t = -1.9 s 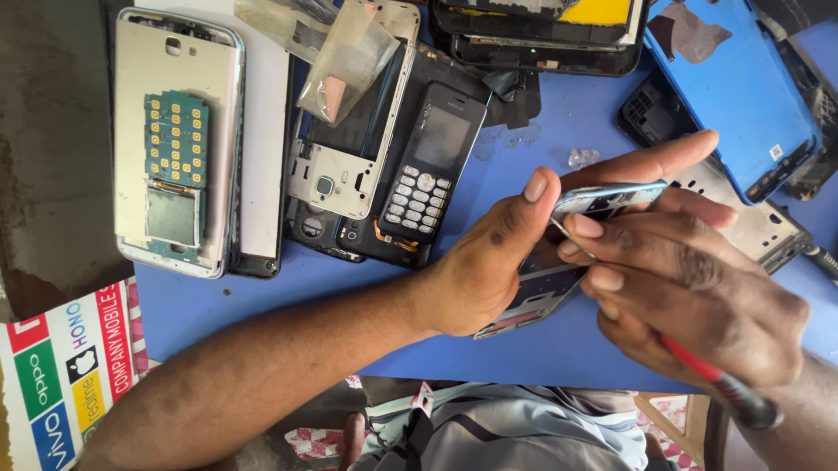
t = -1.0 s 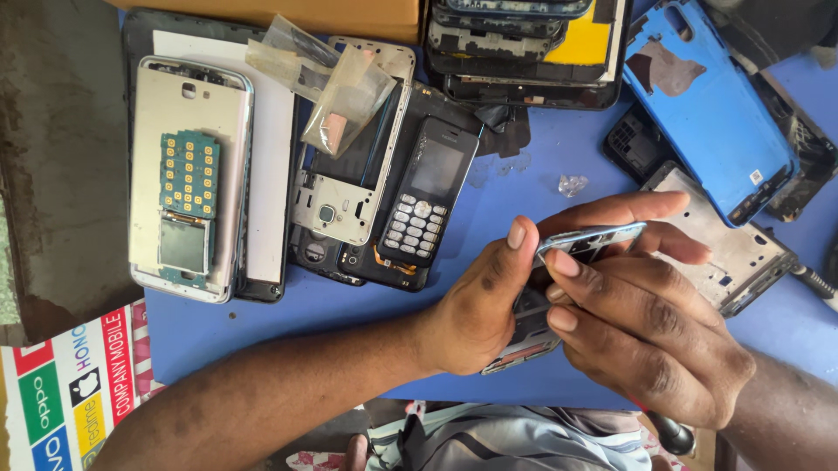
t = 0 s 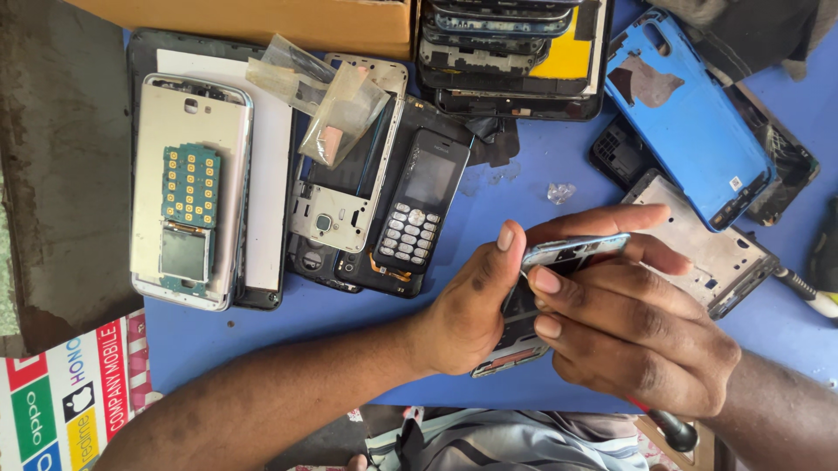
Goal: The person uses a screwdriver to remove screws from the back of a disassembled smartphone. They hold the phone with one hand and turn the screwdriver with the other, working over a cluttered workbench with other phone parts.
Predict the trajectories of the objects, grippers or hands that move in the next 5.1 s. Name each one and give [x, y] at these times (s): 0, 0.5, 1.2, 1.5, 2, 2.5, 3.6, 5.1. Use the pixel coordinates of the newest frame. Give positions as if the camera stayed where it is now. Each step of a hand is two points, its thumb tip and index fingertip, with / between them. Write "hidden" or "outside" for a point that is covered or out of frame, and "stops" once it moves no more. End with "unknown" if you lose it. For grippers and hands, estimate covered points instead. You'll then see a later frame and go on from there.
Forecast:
light blue smartphone frame: [532, 301] [533, 301] [528, 286] stops
red and black screwdriver: [615, 379] [621, 373] [615, 366] [614, 358] [612, 355] [622, 351] [620, 343] [620, 341]
left hand: [508, 227]/[564, 295] [507, 217]/[606, 238] [479, 188]/[644, 193] [461, 188]/[639, 187] [504, 188]/[638, 196] [498, 196]/[627, 198] [512, 202]/[602, 196] [508, 194]/[614, 197]
right hand: [541, 323]/[560, 315] [552, 302]/[556, 301] [518, 315]/[518, 314] [547, 311]/[552, 309] [568, 322]/[568, 322] [558, 313]/[561, 298] [565, 335]/[568, 314] [537, 305]/[525, 277]

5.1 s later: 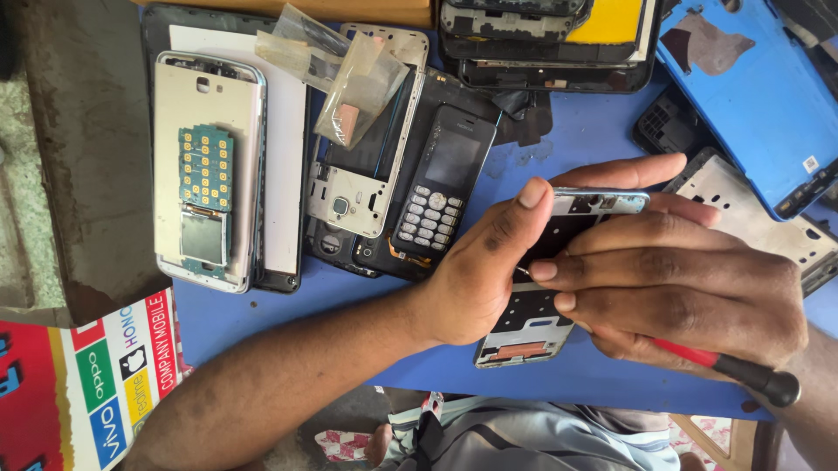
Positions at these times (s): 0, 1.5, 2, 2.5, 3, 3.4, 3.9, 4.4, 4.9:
red and black screwdriver: [652, 338] [666, 336] [657, 347] [657, 348] [662, 340] [656, 347] [661, 351] [646, 358] [662, 351]
left hand: [531, 175]/[656, 178] [512, 190]/[605, 207] [509, 191]/[609, 214] [500, 196]/[649, 195] [476, 196]/[665, 186] [482, 192]/[672, 185] [476, 185]/[670, 186] [473, 192]/[678, 189] [467, 200]/[670, 191]
right hand: [561, 295]/[549, 264] [597, 312]/[598, 297] [588, 318]/[592, 308] [589, 326]/[601, 316] [597, 319]/[603, 303] [581, 328]/[583, 311] [588, 322]/[599, 313] [595, 329]/[585, 316] [586, 325]/[595, 310]

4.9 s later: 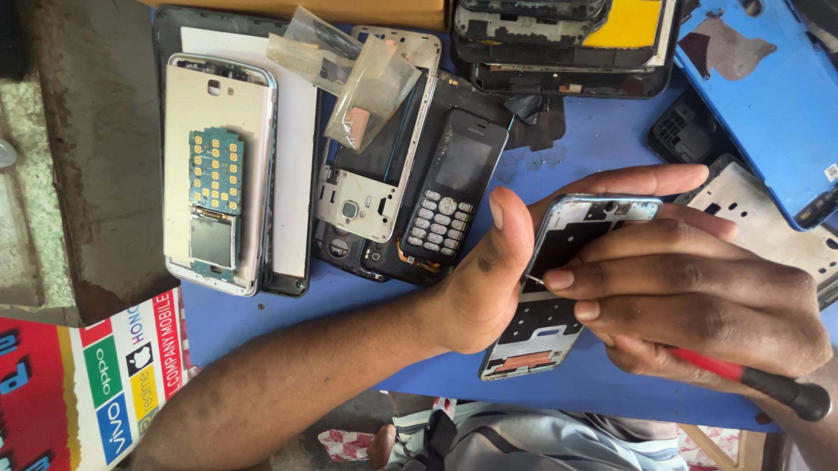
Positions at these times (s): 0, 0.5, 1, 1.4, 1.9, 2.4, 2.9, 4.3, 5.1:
red and black screwdriver: [673, 351] [667, 344] [674, 343] [663, 357] [662, 348] [667, 341] [659, 355] [648, 358] [641, 361]
left hand: [481, 197]/[683, 191] [469, 202]/[670, 182] [482, 210]/[674, 185] [487, 222]/[669, 191] [480, 221]/[672, 181] [482, 211]/[668, 183] [478, 222]/[672, 180] [478, 214]/[676, 185] [473, 210]/[668, 190]
right hand: [596, 325]/[606, 309] [595, 327]/[606, 316] [595, 323]/[615, 311] [584, 327]/[591, 318] [586, 326]/[593, 312] [581, 318]/[596, 301] [579, 320]/[583, 307] [570, 322]/[553, 308] [566, 318]/[560, 309]

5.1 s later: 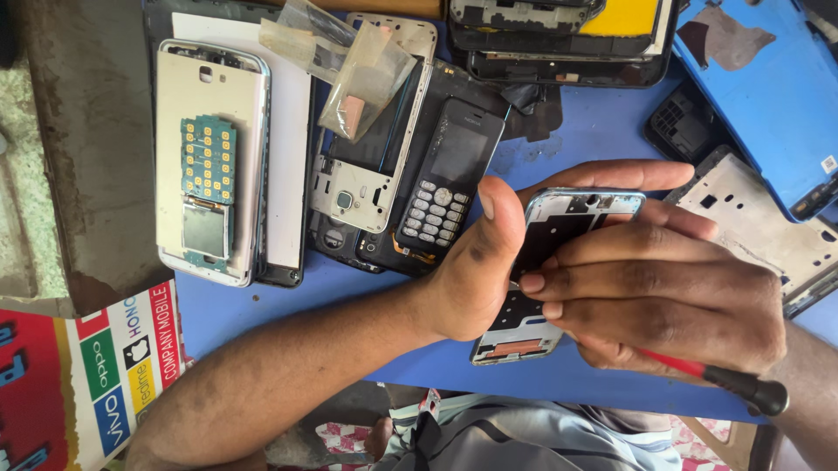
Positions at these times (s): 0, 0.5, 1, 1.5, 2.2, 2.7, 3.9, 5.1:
red and black screwdriver: [642, 351] [637, 354] [659, 337] [653, 343] [644, 344] [656, 341] [659, 337] [653, 355]
left hand: [474, 192]/[673, 178] [471, 188]/[674, 178] [465, 161]/[681, 170] [458, 157]/[692, 151] [463, 153]/[677, 173] [464, 176]/[673, 171] [462, 174]/[665, 173] [468, 174]/[665, 188]
right hand: [567, 308]/[560, 299] [572, 307]/[569, 297] [577, 319]/[586, 302] [584, 303]/[578, 291] [586, 308]/[571, 287] [595, 313]/[569, 283] [622, 283]/[589, 264] [604, 308]/[572, 295]

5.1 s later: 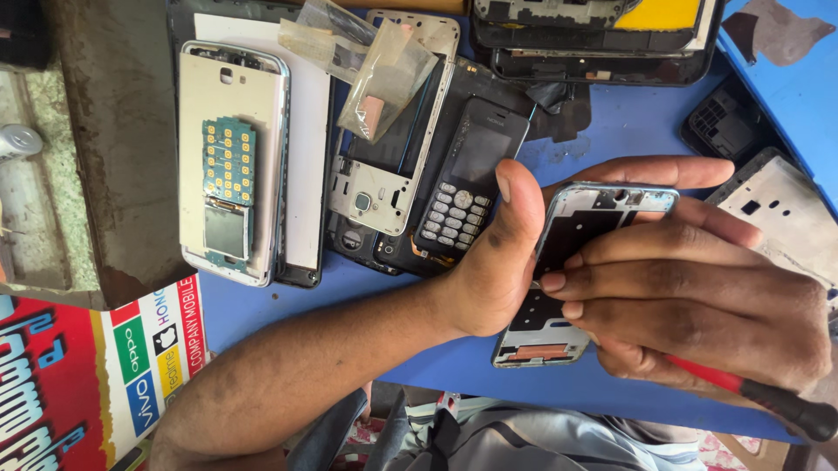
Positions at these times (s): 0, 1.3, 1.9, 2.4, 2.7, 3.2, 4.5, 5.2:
left hand: [488, 176]/[696, 191] [487, 178]/[703, 178] [486, 165]/[702, 185] [473, 171]/[704, 186] [471, 165]/[712, 167] [471, 160]/[717, 172] [477, 169]/[711, 175] [480, 165]/[704, 174]
right hand: [625, 312]/[592, 298] [617, 322]/[573, 288] [610, 324]/[604, 311] [612, 335]/[595, 306] [638, 325]/[613, 293] [632, 333]/[606, 304] [678, 270]/[638, 269] [618, 344]/[591, 305]

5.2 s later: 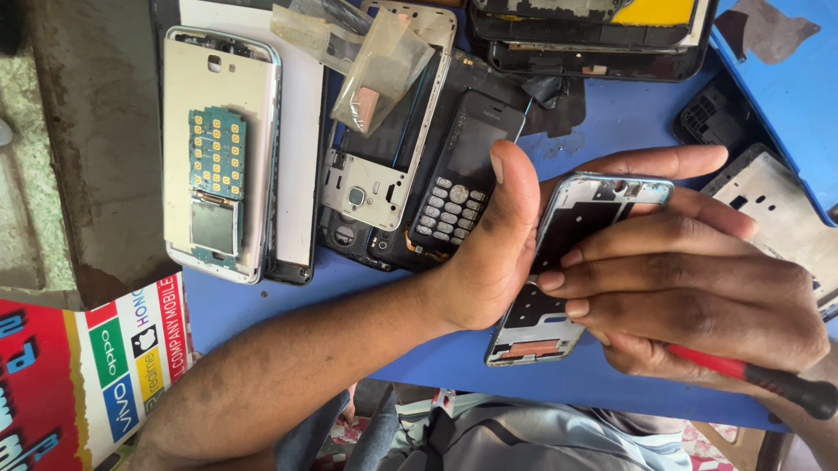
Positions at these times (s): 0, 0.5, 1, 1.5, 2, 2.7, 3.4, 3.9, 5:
red and black screwdriver: [677, 349] [662, 363] [660, 357] [675, 349] [662, 358] [655, 364] [668, 358] [675, 357] [664, 366]
right hand: [616, 337]/[589, 299] [619, 337]/[591, 303] [602, 325]/[573, 289] [617, 334]/[590, 304] [606, 343]/[581, 309] [622, 344]/[589, 318] [625, 344]/[595, 309] [630, 347]/[591, 308] [738, 206]/[767, 187]

